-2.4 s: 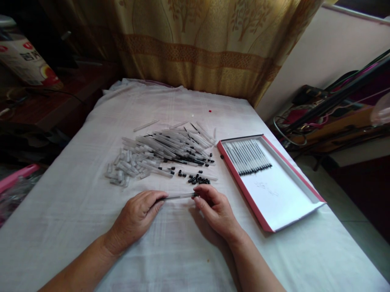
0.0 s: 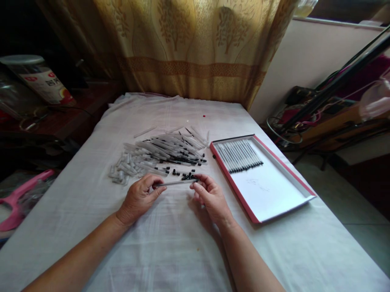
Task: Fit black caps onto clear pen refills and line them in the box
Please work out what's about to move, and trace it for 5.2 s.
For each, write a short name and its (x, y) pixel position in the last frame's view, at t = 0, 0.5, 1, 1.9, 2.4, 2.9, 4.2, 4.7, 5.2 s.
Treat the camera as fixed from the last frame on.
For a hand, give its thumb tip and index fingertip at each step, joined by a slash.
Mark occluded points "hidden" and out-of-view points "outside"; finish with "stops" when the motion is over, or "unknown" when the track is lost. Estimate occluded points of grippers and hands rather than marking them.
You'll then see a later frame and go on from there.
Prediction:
clear pen with black end: (175, 182) (185, 176) (185, 178) (172, 195) (170, 192) (263, 143) hidden (254, 152) (254, 152)
clear pen lid: hidden hidden (155, 174) (159, 197) (159, 194) (254, 137) hidden hidden hidden
left hand: (165, 186)/(163, 184) (161, 171)/(162, 168) (159, 175)/(159, 171) (164, 198)/(165, 194) (163, 196)/(165, 193) (159, 190)/(162, 181) (159, 189)/(164, 185) (159, 190)/(165, 188) (157, 192)/(160, 178)
right hand: (192, 183)/(193, 179) (200, 178)/(198, 177) (201, 179)/(198, 178) (188, 196)/(183, 197) (186, 195)/(180, 197) (268, 149)/(268, 147) (231, 146)/(228, 143) (191, 150)/(191, 150) (204, 168)/(201, 167)

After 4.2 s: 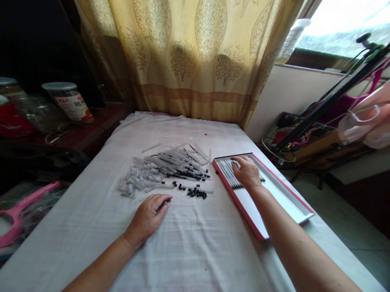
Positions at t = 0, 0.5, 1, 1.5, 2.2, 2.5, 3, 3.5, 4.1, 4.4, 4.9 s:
clear pen barrel: hidden hidden (194, 183) (174, 199) (172, 198) (171, 197) (166, 193) (164, 193) (166, 197) (174, 203) (173, 199)
thin ink refill: hidden hidden hidden hidden hidden (201, 173) (208, 171) (200, 190) (199, 193) (182, 200) (175, 198)
left hand: (167, 204)/(171, 199) (167, 204)/(173, 202) (167, 206)/(170, 192) (165, 205)/(168, 200) (164, 203)/(167, 198) (165, 203)/(168, 198) (157, 198)/(159, 194) (156, 198)/(158, 193) (158, 200)/(161, 196) (166, 207)/(168, 203) (166, 207)/(168, 201)
right hand: (233, 163)/(230, 160) (197, 166)/(195, 166) (211, 183)/(207, 183) (204, 184)/(200, 182) (210, 180)/(210, 181) (211, 181)/(211, 183) (222, 174)/(222, 175) (216, 189)/(216, 191) (216, 191)/(217, 194) (194, 198)/(192, 200) (188, 206)/(186, 186)

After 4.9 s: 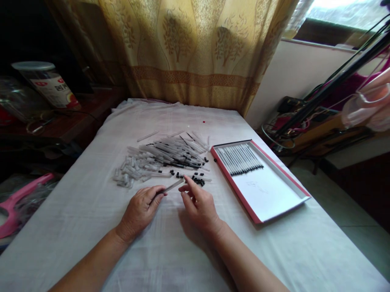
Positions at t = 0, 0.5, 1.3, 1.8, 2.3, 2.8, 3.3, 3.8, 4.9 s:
clear pen barrel: (170, 187) (165, 187) (173, 191) stops
small black end cap: hidden (203, 183) (187, 190) (187, 189) (188, 195) (188, 193) (194, 187) stops
right hand: (185, 194)/(183, 174) (206, 183)/(202, 180) (190, 192)/(185, 189) (191, 192)/(185, 189) (190, 192)/(189, 203) (189, 193)/(187, 196) (195, 189)/(192, 187) stops

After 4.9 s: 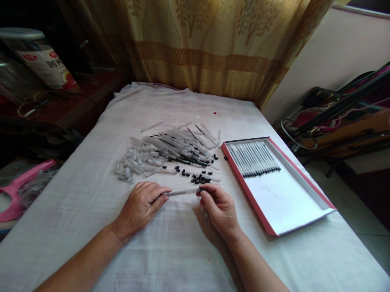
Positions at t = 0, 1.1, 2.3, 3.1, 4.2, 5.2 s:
clear pen barrel: (180, 192) (179, 194) (181, 189) (179, 200) (280, 149) (276, 154)
clear pen lid: hidden hidden (160, 188) (165, 201) (271, 141) hidden
left hand: (168, 196)/(170, 192) (168, 197)/(168, 194) (162, 191)/(162, 188) (167, 203)/(168, 203) (164, 190)/(165, 184) (164, 190)/(166, 186)
right hand: (201, 192)/(198, 188) (194, 197)/(192, 191) (201, 191)/(197, 189) (195, 199)/(188, 199) (286, 157)/(284, 153) (287, 172)/(279, 167)

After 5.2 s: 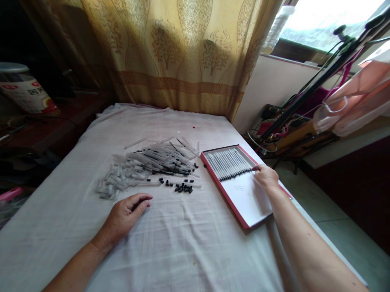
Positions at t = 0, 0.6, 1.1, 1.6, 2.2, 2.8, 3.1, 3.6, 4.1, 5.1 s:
clear pen barrel: (191, 187) (191, 187) (192, 185) (168, 209) (161, 197) (162, 200) (159, 204) (160, 206) (165, 214) (163, 203)
thin ink refill: hidden hidden hidden hidden (192, 176) (198, 182) (201, 196) (198, 197) (169, 207) (163, 202)
left hand: (149, 202)/(151, 199) (148, 203)/(152, 199) (148, 204)/(153, 200) (155, 211)/(160, 202) (152, 203)/(154, 197) (151, 205)/(154, 197) (147, 209)/(152, 200) (149, 210)/(153, 202) (154, 216)/(156, 208) (151, 209)/(154, 204)
right hand: (257, 173)/(250, 170) (253, 170)/(246, 169) (200, 188)/(200, 187) (184, 203)/(179, 201) (201, 179)/(200, 177) (212, 186)/(209, 185) (227, 192)/(224, 190) (225, 193)/(223, 191) (185, 209)/(182, 200) (189, 199)/(188, 193)

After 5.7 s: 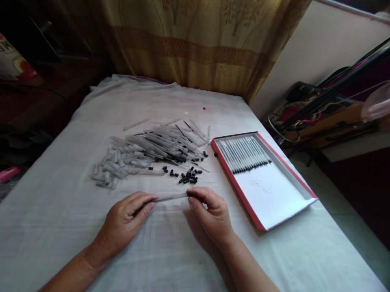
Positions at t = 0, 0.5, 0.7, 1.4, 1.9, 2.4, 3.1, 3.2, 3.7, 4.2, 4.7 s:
clear pen barrel: (170, 197) (169, 200) (170, 204) (170, 201) (169, 202) (168, 203) (167, 203) (169, 203) (169, 203) (175, 195) (178, 192)
left hand: (154, 205)/(157, 199) (152, 207)/(158, 201) (152, 208)/(157, 202) (152, 206)/(157, 201) (151, 207)/(157, 201) (150, 207)/(151, 207) (152, 207)/(155, 201) (152, 207)/(155, 205) (153, 209)/(160, 203) (136, 198)/(140, 193) (110, 178)/(109, 174)
right hand: (191, 198)/(186, 193) (190, 200)/(184, 199) (189, 200)/(189, 211) (190, 202)/(187, 198) (190, 201)/(187, 202) (192, 201)/(188, 199) (193, 200)/(190, 197) (193, 200)/(190, 197) (191, 199)/(188, 197) (191, 199)/(186, 197) (192, 198)/(185, 193)

